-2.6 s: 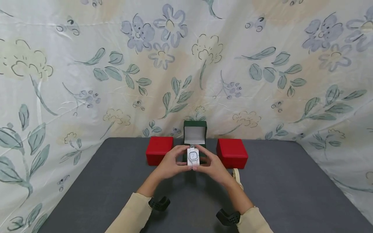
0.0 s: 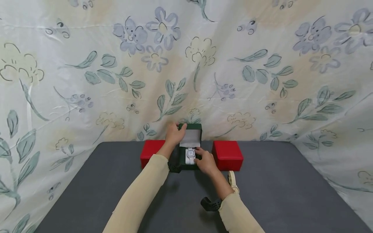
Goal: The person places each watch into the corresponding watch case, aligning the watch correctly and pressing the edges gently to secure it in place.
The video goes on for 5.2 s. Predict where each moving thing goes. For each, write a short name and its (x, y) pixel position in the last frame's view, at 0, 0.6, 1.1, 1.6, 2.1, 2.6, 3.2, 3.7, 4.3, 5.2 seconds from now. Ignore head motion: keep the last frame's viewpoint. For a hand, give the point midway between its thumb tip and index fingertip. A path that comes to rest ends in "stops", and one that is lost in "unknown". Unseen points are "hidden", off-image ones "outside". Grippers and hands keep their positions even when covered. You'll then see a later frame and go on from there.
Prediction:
green watch case: (190, 147) (191, 146) (191, 147) (190, 149) (191, 150) (191, 152) stops
left hand: (183, 125) (184, 129) (183, 133) (183, 138) (183, 139) (184, 148) (183, 150) (190, 145) (223, 152) (223, 153)
right hand: (196, 155) (196, 152) (196, 152) (196, 153) (205, 149) (205, 147) (204, 151) (225, 145) (245, 149) (236, 156)

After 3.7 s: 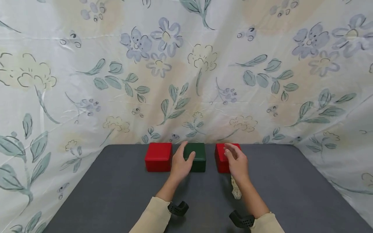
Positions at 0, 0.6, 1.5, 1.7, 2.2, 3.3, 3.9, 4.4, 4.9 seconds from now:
red watch case: (228, 158) (228, 158) (231, 156) (231, 156) (231, 154) (229, 151) stops
white watch cushion: hidden hidden hidden hidden (230, 158) (231, 159) (231, 157) (224, 155) (216, 169)
left hand: (192, 147) (225, 155) (225, 156) (225, 153) (223, 144) (230, 160) (231, 158) (227, 154) (218, 168)
right hand: (227, 148) (247, 153) (238, 160) stops

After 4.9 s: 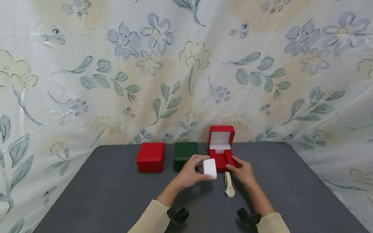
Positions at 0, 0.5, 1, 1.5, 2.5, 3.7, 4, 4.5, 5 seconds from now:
white watch cushion: (209, 168) (203, 167) (197, 169) (197, 169) (200, 173) (186, 180) (187, 180) (189, 179) (187, 170)
cream and gold watch: (230, 186) (230, 186) (230, 186) (230, 186) (229, 186) (204, 175) (204, 173) (203, 173) (200, 166)
left hand: (212, 167) (205, 167) (200, 168) (200, 168) (203, 171) (190, 179) (190, 178) (191, 178) (190, 168)
right hand: (232, 161) (231, 161) (238, 157) (232, 168) (226, 185) (201, 177) (203, 175) (203, 174) (202, 168)

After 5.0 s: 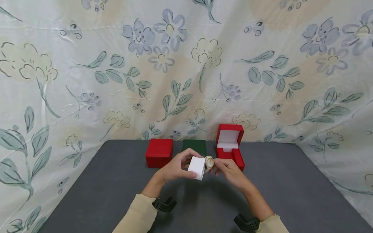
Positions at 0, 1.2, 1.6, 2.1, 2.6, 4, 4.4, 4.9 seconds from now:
white watch cushion: (197, 168) (194, 157) (194, 154) (194, 153) (191, 150) (207, 161) stops
cream and gold watch: (209, 164) (202, 157) (201, 152) (200, 150) (197, 147) (211, 159) stops
left hand: (200, 166) (198, 158) (198, 154) (197, 151) (194, 149) (207, 161) stops
right hand: (211, 166) (208, 169) (208, 165) (207, 163) (205, 160) (211, 160) (209, 161) (212, 157)

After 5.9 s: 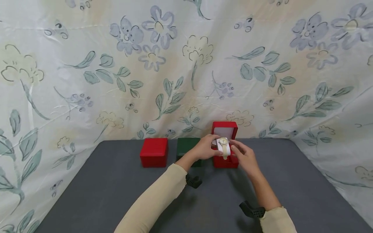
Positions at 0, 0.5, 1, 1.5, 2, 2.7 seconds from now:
cream and gold watch: (224, 146) (228, 151) stops
left hand: (223, 146) (227, 151) (227, 150) (225, 149) (219, 123) (222, 133)
right hand: (233, 144) (234, 149) (233, 150) (232, 151) (235, 150) (246, 143)

